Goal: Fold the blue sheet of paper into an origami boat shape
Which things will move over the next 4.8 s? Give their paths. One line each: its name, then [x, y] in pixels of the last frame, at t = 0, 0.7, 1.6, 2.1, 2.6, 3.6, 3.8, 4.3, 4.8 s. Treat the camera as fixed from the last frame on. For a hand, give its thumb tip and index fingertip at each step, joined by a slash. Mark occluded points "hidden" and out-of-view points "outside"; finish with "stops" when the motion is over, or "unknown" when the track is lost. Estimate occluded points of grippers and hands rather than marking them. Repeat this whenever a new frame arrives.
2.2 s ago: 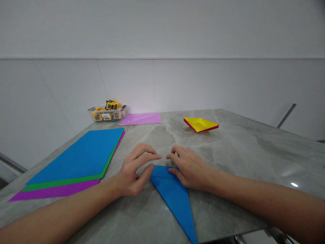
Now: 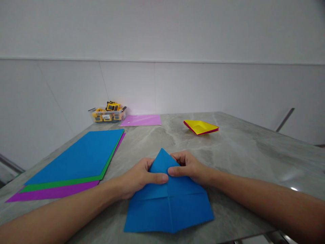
folded blue paper: [169, 195] [167, 199] [165, 161] [157, 164] [156, 167] [154, 169] [154, 168] [155, 154] [156, 153]
left hand: [169, 180]/[173, 174] [168, 186]/[169, 183] [158, 153]/[164, 149] [160, 157]/[161, 149] [160, 162]/[160, 154] [159, 155]/[159, 156] [158, 154]/[159, 156] [157, 149]/[155, 144] [157, 152]/[153, 147]
right hand: [170, 174]/[166, 172] [166, 180]/[163, 179] [176, 143]/[175, 143] [171, 153]/[172, 160] [169, 160]/[170, 165] [166, 165]/[171, 174] [166, 165]/[173, 176] [161, 171]/[163, 179] [157, 173]/[165, 180]

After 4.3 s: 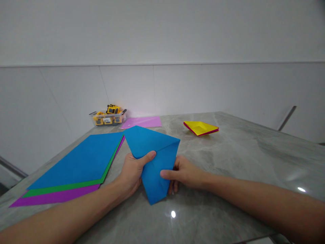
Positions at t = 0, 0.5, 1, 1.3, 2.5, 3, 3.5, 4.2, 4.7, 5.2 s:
folded blue paper: [154, 156] [156, 155] [159, 185] [157, 186] [159, 152] [161, 154] [162, 151] [159, 150] [157, 149] [144, 154]
left hand: [156, 151]/[154, 146] [157, 154]/[153, 149] [165, 175]/[167, 162] [166, 171]/[168, 165] [159, 160]/[152, 150] [159, 158]/[159, 163] [155, 157]/[161, 184] [163, 161]/[156, 150] [170, 167]/[168, 183] [161, 166]/[162, 171]
right hand: [160, 173]/[163, 181] [157, 176]/[165, 182] [173, 163]/[169, 166] [168, 172]/[167, 174] [164, 159]/[174, 170] [161, 171]/[159, 173] [164, 164]/[163, 163] [155, 175]/[159, 186] [163, 183]/[163, 192] [158, 181]/[169, 193]

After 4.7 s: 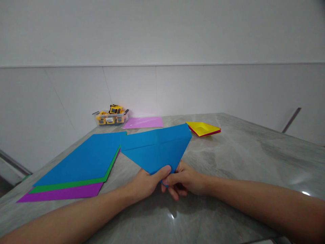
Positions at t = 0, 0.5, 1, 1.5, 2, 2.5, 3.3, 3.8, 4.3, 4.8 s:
folded blue paper: [159, 149] [146, 154] [147, 152] [146, 152] [148, 153] [154, 152] [159, 150] [161, 154] [150, 147] [156, 139]
left hand: [172, 167]/[170, 183] [163, 167]/[164, 171] [165, 170]/[157, 188] [164, 172]/[156, 192] [166, 173]/[156, 194] [169, 176]/[161, 198] [171, 180]/[157, 198] [170, 182]/[157, 201] [166, 165]/[161, 187] [169, 167]/[162, 184]
right hand: [165, 183]/[165, 192] [161, 181]/[171, 193] [168, 187]/[175, 194] [170, 186]/[175, 194] [171, 186]/[177, 194] [171, 183]/[179, 191] [177, 166]/[187, 173] [197, 125]/[203, 141] [169, 163]/[172, 181] [165, 165]/[169, 180]

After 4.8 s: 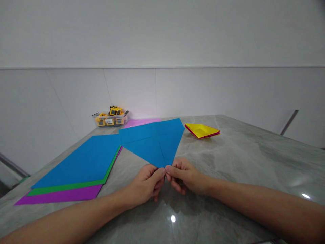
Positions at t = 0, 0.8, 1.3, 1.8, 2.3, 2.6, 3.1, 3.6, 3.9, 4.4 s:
folded blue paper: [155, 141] [158, 141] [166, 138] [152, 145] [157, 146] [159, 147] [164, 151] [161, 144] [172, 163] [171, 162]
left hand: [169, 168]/[161, 185] [136, 147]/[140, 162] [152, 150]/[155, 158] [155, 154]/[148, 143] [161, 158]/[157, 146] [167, 163]/[167, 159] [174, 173]/[172, 166] [155, 155]/[154, 150] [163, 162]/[162, 154] [164, 162]/[164, 162]
right hand: [164, 167]/[169, 181] [166, 170]/[176, 181] [171, 164]/[176, 179] [156, 176]/[167, 189] [158, 171]/[167, 183] [164, 158]/[167, 163] [167, 162]/[165, 146] [179, 142]/[181, 129] [170, 163]/[168, 159] [168, 160]/[170, 161]

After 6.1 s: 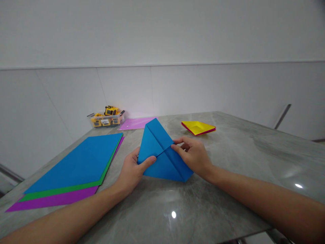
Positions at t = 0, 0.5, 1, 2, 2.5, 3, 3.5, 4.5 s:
folded blue paper: [162, 155] [161, 155] [163, 150] [165, 198] [164, 195] [164, 190] [164, 190] [170, 200]
left hand: [156, 156]/[154, 147] [159, 160]/[154, 148] [160, 162]/[160, 154] [160, 178]/[160, 175] [156, 174]/[158, 175] [168, 188]/[161, 162] [168, 189]/[161, 162] [174, 204]/[170, 166]
right hand: [172, 145]/[172, 144] [170, 152]/[174, 156] [174, 149]/[176, 152] [163, 177]/[165, 176] [162, 176]/[163, 173] [162, 174]/[163, 168] [162, 174]/[166, 172] [171, 184]/[174, 182]

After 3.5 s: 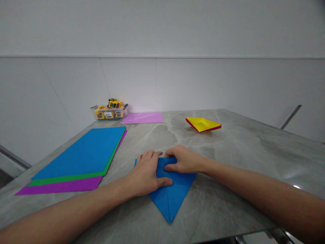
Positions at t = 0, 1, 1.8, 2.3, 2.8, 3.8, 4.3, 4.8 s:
folded blue paper: [168, 184] [174, 193] [172, 188] [172, 186] [172, 186] [170, 187] [170, 184] [170, 182]
left hand: [171, 182]/[165, 156] [178, 197]/[174, 160] [176, 190]/[172, 159] [176, 188]/[169, 157] [175, 188]/[171, 155] [165, 175]/[163, 165] [174, 182]/[165, 162] [175, 182]/[163, 160]
right hand: [166, 168]/[169, 166] [175, 178]/[178, 176] [175, 170]/[181, 169] [176, 157]/[175, 161] [173, 172]/[173, 168] [170, 169]/[172, 167] [169, 162]/[171, 164] [172, 176]/[170, 161]

